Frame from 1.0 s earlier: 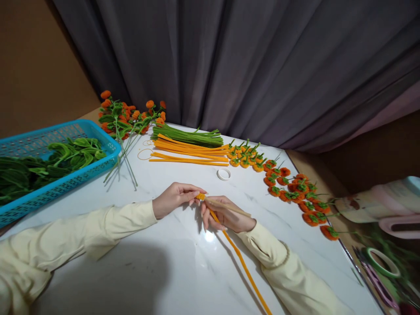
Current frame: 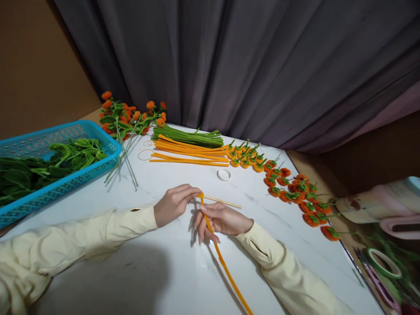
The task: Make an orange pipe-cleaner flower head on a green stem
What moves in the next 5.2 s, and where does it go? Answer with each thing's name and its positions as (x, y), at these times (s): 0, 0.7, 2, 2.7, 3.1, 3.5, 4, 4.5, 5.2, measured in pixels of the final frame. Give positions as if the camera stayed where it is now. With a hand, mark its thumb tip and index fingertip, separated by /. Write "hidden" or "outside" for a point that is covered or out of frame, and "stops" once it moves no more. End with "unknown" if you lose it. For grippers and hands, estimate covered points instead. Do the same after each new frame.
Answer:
orange pipe cleaner: (217, 249) (226, 248) (231, 247) (238, 246) (238, 246) (238, 247) (242, 246) (249, 243) (243, 247)
thin wooden stick: (219, 200) (209, 206) (225, 207) (223, 199) (223, 199) (218, 197) (217, 201) (206, 211) (219, 221)
left hand: (193, 194)/(203, 195) (186, 199)/(203, 201) (201, 192)/(203, 195) (201, 195)/(207, 195) (203, 193)/(207, 199) (201, 194)/(204, 197) (201, 197)/(203, 198) (203, 206)/(201, 212) (205, 203)/(201, 206)
right hand: (201, 206)/(198, 227) (202, 214)/(201, 233) (206, 201)/(205, 212) (202, 200)/(201, 212) (201, 200)/(201, 213) (200, 201)/(198, 218) (200, 206)/(199, 224) (206, 211)/(214, 226) (206, 206)/(211, 219)

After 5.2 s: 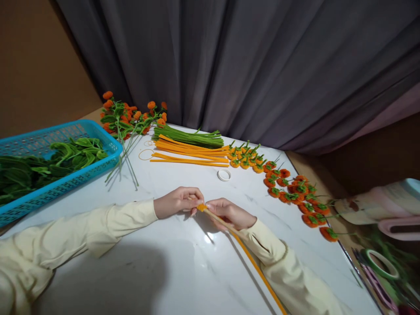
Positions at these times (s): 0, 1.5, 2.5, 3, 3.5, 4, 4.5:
orange pipe cleaner: (243, 246) (218, 246) (231, 248) (249, 246) (241, 247) (232, 242) (230, 243)
thin wooden stick: (219, 220) (222, 204) (208, 204) (218, 232) (221, 225) (222, 206) (221, 201)
left hand: (205, 202)/(201, 205) (201, 195)/(206, 197) (198, 194)/(198, 200) (203, 208)/(199, 215) (206, 204)/(199, 208) (203, 194)/(198, 199) (204, 194)/(199, 196)
right hand: (207, 205)/(211, 219) (205, 200)/(201, 209) (201, 211)/(198, 224) (211, 215)/(215, 226) (209, 209)/(213, 218) (208, 202)/(207, 212) (205, 201)/(201, 210)

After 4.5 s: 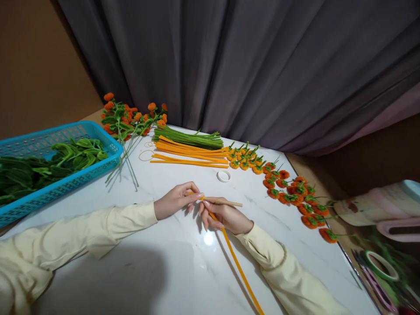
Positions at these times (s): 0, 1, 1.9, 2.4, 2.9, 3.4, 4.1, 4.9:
orange pipe cleaner: (229, 244) (226, 244) (230, 247) (242, 246) (250, 244) (237, 245) (223, 244) (253, 246)
thin wooden stick: (220, 202) (219, 198) (214, 200) (206, 210) (218, 238) (223, 210) (213, 197) (214, 230)
left hand: (203, 196)/(198, 198) (201, 194)/(202, 195) (198, 196)/(200, 201) (200, 203)/(200, 210) (203, 211)/(199, 217) (202, 196)/(206, 198) (196, 190)/(199, 193) (198, 207)/(200, 214)
right hand: (204, 202)/(201, 211) (203, 200)/(194, 213) (202, 209)/(190, 218) (207, 216)/(205, 231) (208, 217)/(217, 229) (207, 206)/(208, 218) (200, 207)/(195, 221) (205, 216)/(212, 232)

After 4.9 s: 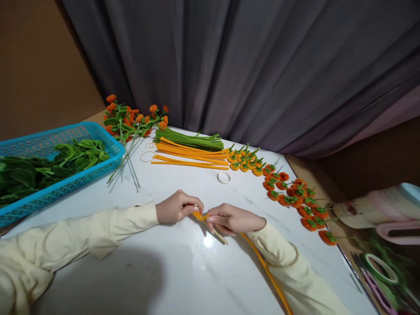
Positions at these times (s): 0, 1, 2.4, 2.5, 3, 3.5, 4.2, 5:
orange pipe cleaner: (253, 247) (230, 245) (238, 244) (238, 244) (267, 264) (276, 277) (258, 247) (198, 201)
thin wooden stick: (215, 231) (222, 203) (211, 201) (212, 202) (210, 204) (208, 214) (223, 223) (220, 204)
left hand: (199, 208)/(201, 215) (202, 194)/(208, 194) (192, 200)/(206, 202) (193, 199)/(206, 203) (196, 201)/(208, 201) (204, 215)/(205, 213) (203, 214)/(204, 215) (202, 204)/(202, 203)
right hand: (206, 217)/(213, 233) (205, 202)/(203, 213) (201, 209)/(206, 222) (202, 210)/(210, 224) (210, 212)/(215, 223) (219, 221)/(215, 225) (209, 211)/(218, 221) (209, 207)/(209, 219)

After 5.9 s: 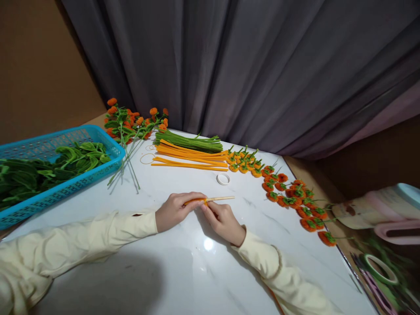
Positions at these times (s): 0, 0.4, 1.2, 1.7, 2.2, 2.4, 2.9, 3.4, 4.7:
orange pipe cleaner: (205, 201) (204, 203) (207, 214) (206, 217) (262, 253) (259, 248) (258, 246) (250, 250) (230, 251)
thin wooden stick: (217, 199) (216, 201) hidden hidden (221, 228) (221, 228) (221, 227) (221, 228) (213, 202)
left hand: (199, 202)/(206, 200) (200, 202)/(204, 202) (202, 217)/(208, 214) (201, 219)/(209, 218) (202, 224)/(209, 222) (203, 223)/(207, 219) (204, 225)/(205, 223) (201, 223)/(203, 222) (200, 203)/(203, 203)
right hand: (204, 207)/(206, 218) (204, 208)/(207, 221) (216, 221)/(213, 223) (219, 218)/(215, 222) (211, 225)/(218, 233) (209, 222)/(215, 231) (210, 220)/(208, 232) (207, 217)/(209, 229) (200, 213)/(195, 224)

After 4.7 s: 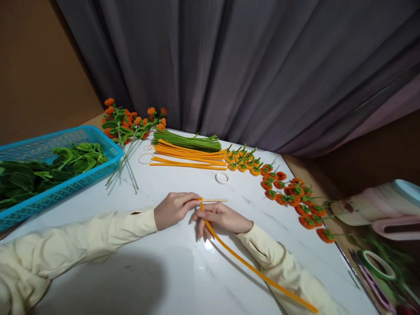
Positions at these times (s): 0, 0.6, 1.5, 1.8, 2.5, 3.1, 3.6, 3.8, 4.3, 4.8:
orange pipe cleaner: (229, 249) (217, 241) (251, 243) (232, 249) (215, 239) (219, 241) (222, 240) stops
thin wooden stick: (212, 200) (206, 207) (217, 235) (219, 217) (217, 198) stops
left hand: (198, 202)/(202, 202) (198, 205)/(202, 208) (201, 216)/(198, 223) (202, 205)/(198, 211) (201, 196)/(205, 198) (200, 196)/(203, 199) (200, 199)/(202, 200) stops
right hand: (199, 212)/(194, 223) (199, 219)/(200, 231) (208, 219)/(215, 230) (207, 211)/(209, 226) (205, 201)/(198, 216) (202, 208)/(196, 218) (203, 211)/(194, 220) stops

